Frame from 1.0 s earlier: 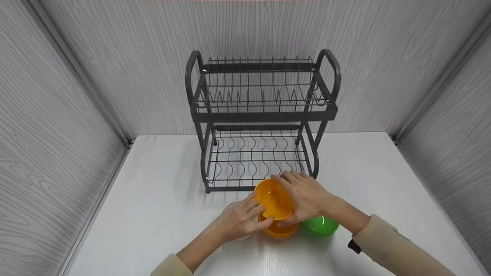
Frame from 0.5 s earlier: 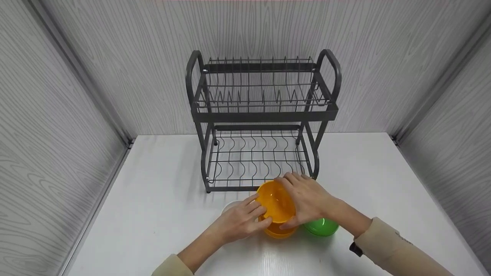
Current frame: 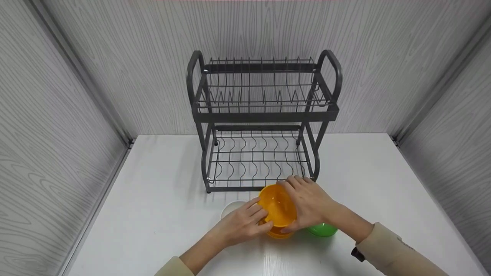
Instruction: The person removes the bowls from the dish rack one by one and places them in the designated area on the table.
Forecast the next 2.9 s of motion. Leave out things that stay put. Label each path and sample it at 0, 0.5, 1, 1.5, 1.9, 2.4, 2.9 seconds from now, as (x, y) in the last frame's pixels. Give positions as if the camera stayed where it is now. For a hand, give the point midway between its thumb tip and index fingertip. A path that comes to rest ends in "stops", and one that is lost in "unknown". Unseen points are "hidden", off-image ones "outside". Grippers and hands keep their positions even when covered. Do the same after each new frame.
right hand: (274, 201) (275, 205) (275, 207) stops

